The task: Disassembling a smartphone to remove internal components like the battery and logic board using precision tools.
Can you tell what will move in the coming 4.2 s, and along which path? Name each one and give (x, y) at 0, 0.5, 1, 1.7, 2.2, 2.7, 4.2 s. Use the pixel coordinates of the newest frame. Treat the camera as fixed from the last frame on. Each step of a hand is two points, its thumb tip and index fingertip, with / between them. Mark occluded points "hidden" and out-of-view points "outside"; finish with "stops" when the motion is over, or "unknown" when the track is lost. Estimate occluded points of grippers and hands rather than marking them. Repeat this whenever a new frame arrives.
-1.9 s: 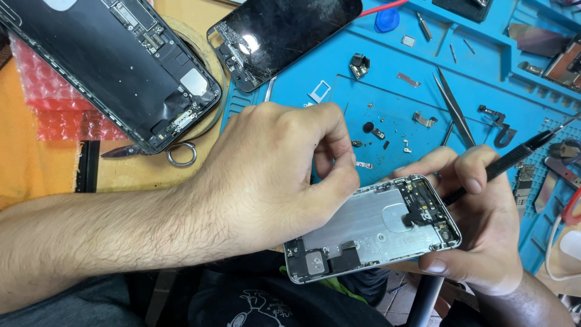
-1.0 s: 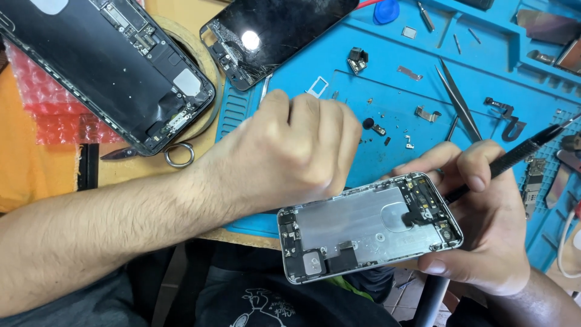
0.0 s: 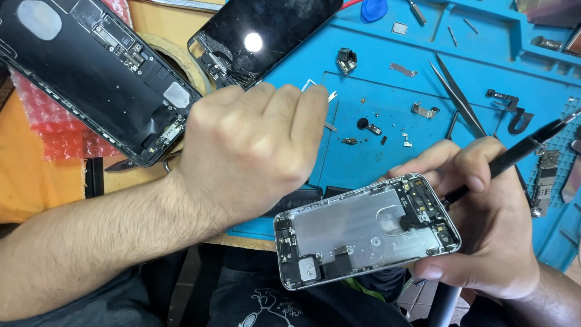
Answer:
silver phone rear housing: (366, 232) (369, 237) (351, 234) (346, 237) (340, 225) (348, 152) (336, 134)
black precision screwdriver: (511, 157) (505, 160) (481, 148) (511, 155) outside (568, 113) (490, 139)
left hand: (274, 92)/(288, 137) (305, 122)/(293, 146) (367, 280)/(323, 218) (353, 198)/(347, 214) (350, 186)/(343, 197) (326, 123)/(341, 134) (325, 98)/(310, 51)
right hand: (422, 265)/(470, 190) (425, 266)/(470, 192) (397, 269)/(444, 194) (406, 267)/(474, 188) outside/(552, 162) (545, 141)/(534, 118) (481, 128)/(490, 127)

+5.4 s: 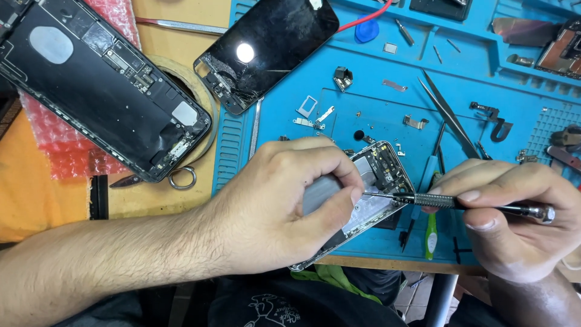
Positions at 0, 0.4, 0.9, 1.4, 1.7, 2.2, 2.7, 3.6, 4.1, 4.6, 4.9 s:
silver phone rear housing: (338, 204) (338, 205) (337, 204) (342, 198) (358, 177) (370, 167) (374, 174) (370, 174) (373, 177) stops
black precision screwdriver: (458, 203) (456, 202) (453, 202) (496, 188) (470, 177) (412, 199) (403, 192) (398, 191) (415, 183) stops
left hand: (352, 194)/(354, 200) (349, 192)/(357, 195) (349, 191)/(354, 196) (337, 191)/(331, 165) (336, 175)/(336, 89) (344, 178)/(348, 140) (343, 187)/(352, 149) (339, 186)/(349, 150) (343, 189)/(355, 150) (341, 189)/(353, 156) (340, 190)/(354, 155)
right hand: (475, 212)/(473, 197) (473, 214)/(470, 198) (462, 212)/(464, 197) (535, 205)/(522, 185) (475, 193)/(493, 169) (419, 215)/(428, 191) (411, 201)/(418, 187) (406, 196)/(413, 188) (422, 199)/(434, 179) (419, 196)/(431, 178) (418, 194)/(429, 178)

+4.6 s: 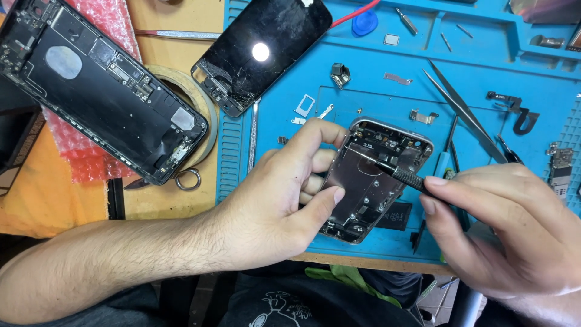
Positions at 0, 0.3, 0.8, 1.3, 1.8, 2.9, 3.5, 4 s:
left hand: (339, 191)/(351, 157) (338, 192)/(352, 156) (338, 191)/(354, 155) (339, 193)/(358, 162) (332, 194)/(357, 149) (331, 197)/(357, 145) (331, 200)/(356, 155) (328, 200)/(354, 153)
right hand: (425, 197)/(437, 179) (424, 195)/(434, 178) (425, 192)/(434, 176) (417, 182)/(434, 173) (427, 184)/(427, 166) (431, 178)/(428, 170) (441, 179)/(426, 173) (430, 183)/(427, 172)

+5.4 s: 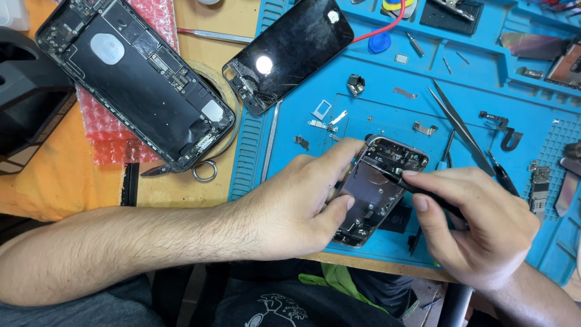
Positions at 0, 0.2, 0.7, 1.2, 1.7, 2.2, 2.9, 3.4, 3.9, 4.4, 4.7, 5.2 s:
silver phone rear housing: (373, 191) (374, 191) (371, 181) (334, 130) (312, 103) (304, 96) (305, 91) (315, 94) (324, 99) (330, 104) (330, 109) (353, 159)
black precision screwdriver: (418, 189) (418, 193) (473, 175) (394, 177) (372, 177) (393, 178) stops
small silver metal bracket: (339, 118) (339, 118) (339, 118) (339, 118) (339, 118) hidden hidden hidden (424, 154) (393, 162) (386, 178) (437, 206)
left hand: (351, 200)/(367, 166) (351, 200)/(368, 166) (345, 188)/(373, 153) (331, 108)/(339, 72) (302, 60)/(312, 37) (288, 42)/(306, 31) (284, 89)/(291, 28) (301, 123)/(299, 30) (312, 123)/(310, 37) (317, 129)/(321, 43) (318, 128)/(326, 49) (345, 133)/(379, 104)
right hand: (419, 191)/(412, 178) (408, 189)/(411, 179) (464, 175)/(485, 146) (402, 180)/(400, 163) (377, 191)/(378, 177) (385, 173)/(387, 152) (351, 112)/(376, 145) (362, 129)/(378, 117) (417, 151)/(429, 161) (397, 168)/(392, 163) (390, 185)/(399, 167) (447, 214)/(485, 217)

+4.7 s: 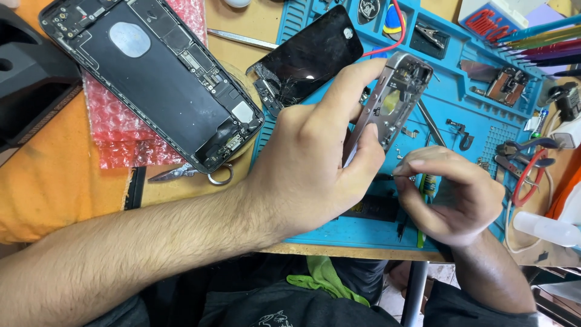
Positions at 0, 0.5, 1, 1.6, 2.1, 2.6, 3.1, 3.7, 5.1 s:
silver phone rear housing: (386, 114) (377, 158) (388, 177) (396, 202) (379, 232) (378, 238) (381, 231) (380, 234) (380, 238)
small silver metal bracket: (396, 174) (440, 194) (430, 185) (447, 179) (414, 186) (407, 182) (400, 185) (411, 180) (405, 195)
left hand: (369, 130)/(390, 64) (374, 136)/(395, 111) (406, 140)/(407, 118) (401, 127)/(380, 191) (394, 189)/(405, 195) (398, 195)/(407, 202) (396, 185)/(373, 212) (369, 195)/(405, 201) (400, 198)/(401, 219)
right hand: (402, 179)/(416, 164) (445, 201)/(483, 198) (437, 196)/(472, 159) (451, 188)/(456, 179) (422, 189)/(437, 166) (419, 199)/(434, 177) (411, 200)/(427, 193) (420, 183)/(423, 177) (408, 202)/(428, 175)

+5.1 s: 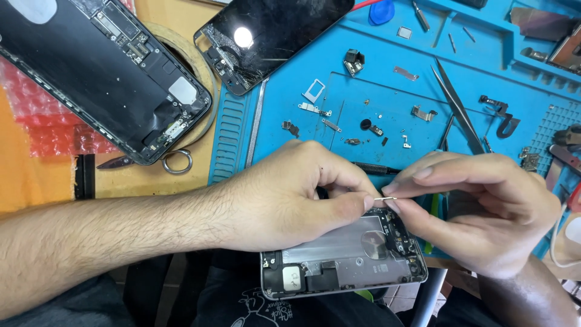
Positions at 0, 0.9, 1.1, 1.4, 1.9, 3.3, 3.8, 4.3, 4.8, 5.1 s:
silver phone rear housing: (342, 253) (337, 248) (337, 249) (337, 249) (336, 249) (350, 245) (343, 247) (343, 230) (342, 243) (347, 257)
small silver metal bracket: (385, 198) (374, 196) (374, 196) (373, 198) (372, 196) (386, 194) (394, 198) (404, 197) stops
left hand: (375, 203)/(375, 230) (365, 198)/(359, 226) (359, 188)/(319, 220) (354, 184)/(318, 221) (351, 188)/(329, 225) (361, 201)/(382, 217) (365, 207)/(362, 220) (366, 202)/(339, 216) (362, 205)/(336, 220) (367, 210)/(371, 228)
right hand: (391, 207)/(421, 174) (381, 202)/(389, 185) (381, 202)/(391, 185) (380, 204)/(391, 188) (379, 203)/(389, 186) (398, 192)/(398, 183) (404, 195)/(403, 187) (417, 190)/(417, 181) (418, 187)/(418, 182) (414, 192)/(414, 182)

